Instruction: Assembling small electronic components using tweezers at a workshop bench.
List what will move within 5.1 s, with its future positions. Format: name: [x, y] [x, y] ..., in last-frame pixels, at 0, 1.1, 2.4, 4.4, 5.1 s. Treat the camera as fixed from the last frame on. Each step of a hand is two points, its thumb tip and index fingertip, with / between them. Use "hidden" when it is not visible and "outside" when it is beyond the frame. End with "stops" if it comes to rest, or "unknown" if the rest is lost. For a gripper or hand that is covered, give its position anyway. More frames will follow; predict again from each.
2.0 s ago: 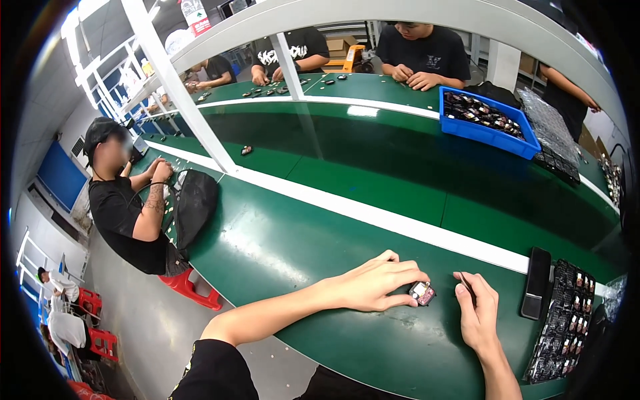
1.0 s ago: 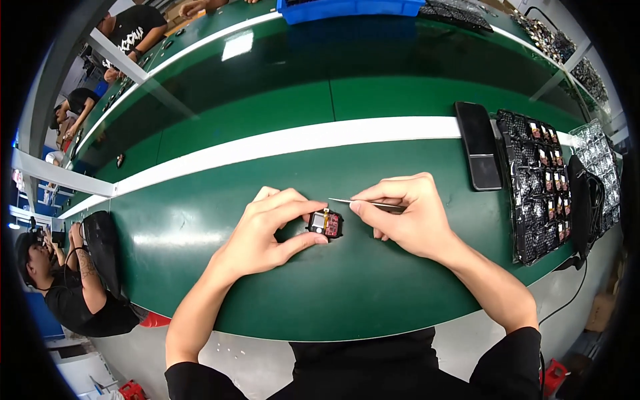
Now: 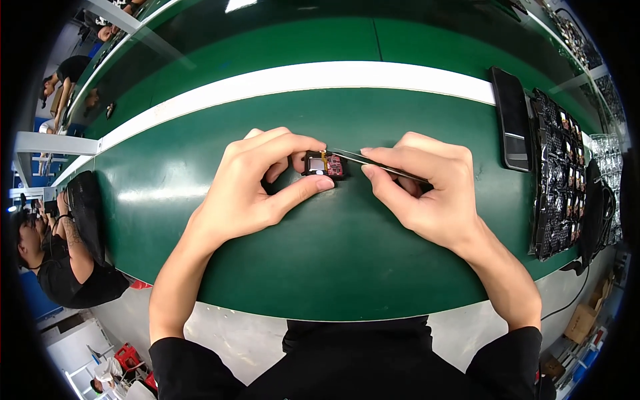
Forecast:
metal tweezers: [380, 166] [364, 172] [372, 176] [367, 180] [374, 182]
open black smartwatch case with red circuit board: [325, 166] [324, 170] [322, 175] [324, 178] [321, 181]
left hand: [318, 189]/[322, 148] [314, 195]/[324, 154] [309, 197]/[325, 157] [316, 198]/[322, 162] [306, 204]/[321, 163]
right hand: [376, 171]/[371, 157] [366, 176]/[358, 163] [369, 176]/[366, 173] [366, 185]/[364, 173] [366, 184]/[363, 176]

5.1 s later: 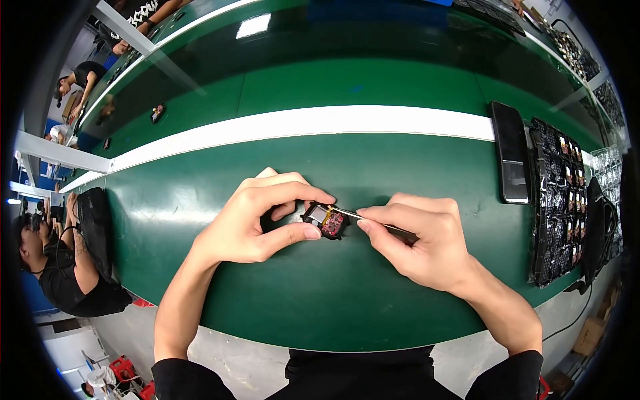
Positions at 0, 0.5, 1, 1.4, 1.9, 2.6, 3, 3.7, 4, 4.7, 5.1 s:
metal tweezers: [375, 223] [372, 226] [373, 232] [380, 219] [372, 223] [359, 219] [362, 211] [399, 190] [503, 171] [561, 141] [504, 162]
open black smartwatch case with red circuit board: [326, 221] [326, 225] [326, 228] [328, 222] [335, 220] [337, 222] [342, 215] [376, 190] [487, 159] hidden hidden
open black smartwatch case with red circuit board: [157, 113] [157, 113] [157, 113] [157, 113] [157, 113] [157, 113] [186, 123] [262, 150] [267, 160] [298, 203] [316, 230]
left hand: [312, 242]/[327, 204] [314, 248]/[330, 210] [322, 247]/[329, 218] [323, 244]/[329, 207] [331, 245]/[341, 200] [320, 240]/[341, 190] [226, 105]/[204, 81] [281, 158]/[268, 128] [283, 167]/[269, 132] [294, 207]/[296, 157] [311, 220]/[313, 184]
right hand: [368, 225]/[365, 218] [367, 229]/[360, 222] [365, 233]/[359, 226] [370, 222]/[366, 212] [356, 233]/[358, 205] [342, 244]/[345, 206] [345, 236]/[353, 202] [375, 212]/[387, 176] [478, 179]/[502, 150] [550, 133]/[558, 137] [494, 158]/[480, 167]

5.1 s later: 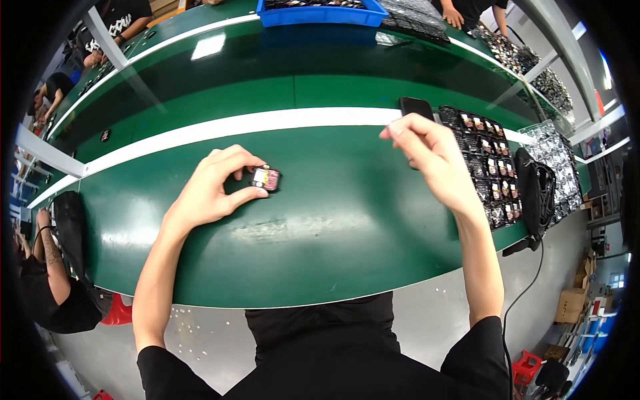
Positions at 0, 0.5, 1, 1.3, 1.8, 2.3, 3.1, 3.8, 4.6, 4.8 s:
metal tweezers: [402, 133] [317, 190] [313, 189] [313, 189] [313, 191] [310, 190] [313, 192] stops
open black smartwatch case with red circuit board: [266, 179] [277, 187] [275, 185] [275, 185] [275, 183] [274, 184] [271, 191] stops
left hand: [262, 198]/[263, 168] [274, 209]/[279, 176] [274, 211]/[280, 177] [275, 212]/[281, 177] [275, 210]/[277, 176] [274, 209]/[277, 177] [268, 214]/[276, 183] stops
right hand: [392, 130]/[385, 140] [311, 190]/[311, 189] [310, 192]/[310, 190] [310, 191]/[309, 190] [310, 193]/[305, 182] [307, 189]/[299, 178] [309, 194]/[305, 189] [306, 196]/[299, 188] [308, 197]/[304, 192] [309, 197]/[305, 192]

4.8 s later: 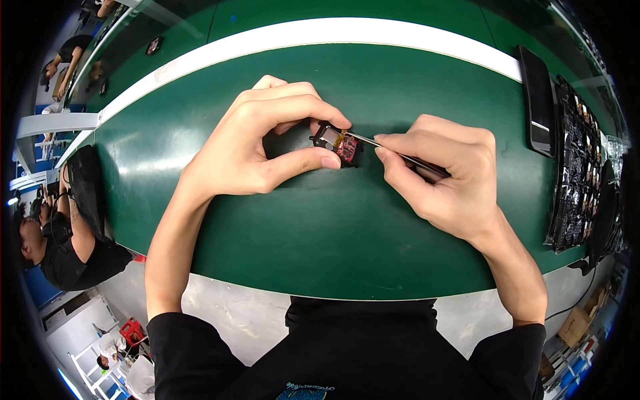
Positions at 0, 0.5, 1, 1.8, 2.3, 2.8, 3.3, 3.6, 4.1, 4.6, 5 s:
metal tweezers: [398, 154] [412, 139] [388, 144] [409, 159] [585, 240] [586, 236] [429, 114] [411, 128] [414, 153] stops
open black smartwatch case with red circuit board: [337, 144] [343, 142] [350, 146] [391, 169] [583, 231] [582, 234] [582, 234] [582, 234] [582, 234] hidden hidden
open black smartwatch case with red circuit board: [154, 45] [154, 45] [154, 45] [154, 45] [189, 23] [278, 36] [384, 157] [368, 143] [373, 148] [368, 145] [368, 142]
left hand: [328, 171]/[340, 129] [329, 173]/[344, 121] [326, 173]/[364, 104] [214, 50]/[203, 32] [202, 20]/[187, 14] [276, 61]/[280, 20] [344, 157]/[367, 93] [344, 159]/[355, 109] [348, 183]/[364, 130] [354, 182]/[359, 132] [349, 172]/[360, 123]
right hand: [393, 153]/[388, 145] [405, 139]/[405, 131] [363, 174]/[371, 123] [384, 189]/[405, 141] [571, 228]/[583, 226] [583, 219]/[583, 220] [419, 119]/[405, 92] [397, 129]/[390, 110] [405, 156]/[399, 144] [404, 154]/[398, 142] [405, 154]/[402, 136]

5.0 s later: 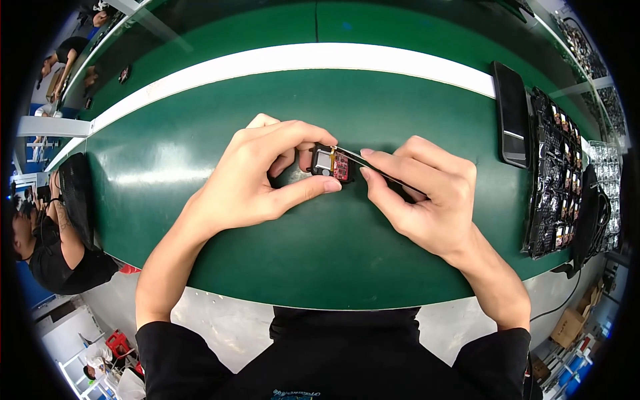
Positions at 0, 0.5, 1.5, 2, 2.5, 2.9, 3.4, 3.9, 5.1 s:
metal tweezers: [381, 172] [374, 168] [376, 177] [376, 181] [373, 182] [378, 186] [387, 154] [365, 177] [540, 186]
open black smartwatch case with red circuit board: [331, 164] [331, 163] [322, 176] [323, 179] [323, 179] [324, 180] [330, 171] [339, 179] [529, 175]
open black smartwatch case with red circuit board: [124, 73] [124, 73] [124, 73] [124, 73] [124, 73] [124, 73] [124, 73] [124, 73] [166, 42]
left hand: [323, 190]/[333, 144] [321, 186]/[331, 141] [309, 198]/[327, 153] [314, 206]/[324, 164] [315, 203]/[323, 165] [313, 207]/[324, 165] [319, 201]/[335, 152] [323, 206]/[349, 145] [199, 56]/[180, 36]
right hand: [375, 172]/[370, 156] [373, 171]/[368, 157] [369, 175]/[365, 172] [368, 181]/[364, 178] [367, 183]/[363, 180] [373, 184]/[369, 179] [375, 159]/[380, 144] [348, 199]/[353, 159] [515, 190]/[542, 172]

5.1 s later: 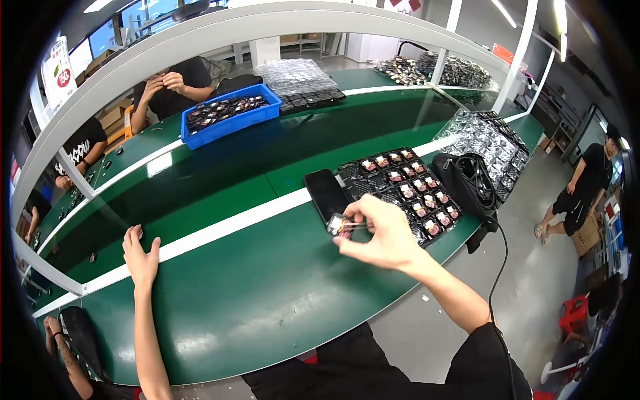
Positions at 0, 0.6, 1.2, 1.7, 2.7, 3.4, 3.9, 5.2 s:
metal tweezers: [356, 224] [392, 169] [251, 267] [265, 274] [263, 278] [261, 279] [263, 279] [263, 290]
open black smartwatch case with red circuit board: [340, 226] [384, 182] stops
open black smartwatch case with red circuit board: [138, 233] [175, 241] [218, 280] [225, 282] stops
left hand: [154, 241]/[139, 227] [182, 246]/[176, 225] [231, 296]/[229, 261] [242, 304]/[238, 276] [242, 302]/[236, 278] [238, 303]/[235, 280] [236, 305]/[235, 281] [241, 304]/[236, 286]
right hand: [340, 240]/[350, 216] [373, 172]/[381, 170] [251, 271]/[245, 267] [262, 277]/[257, 275] [259, 281]/[255, 278] [257, 282]/[252, 276] [259, 281]/[255, 279] [261, 291]/[257, 289]

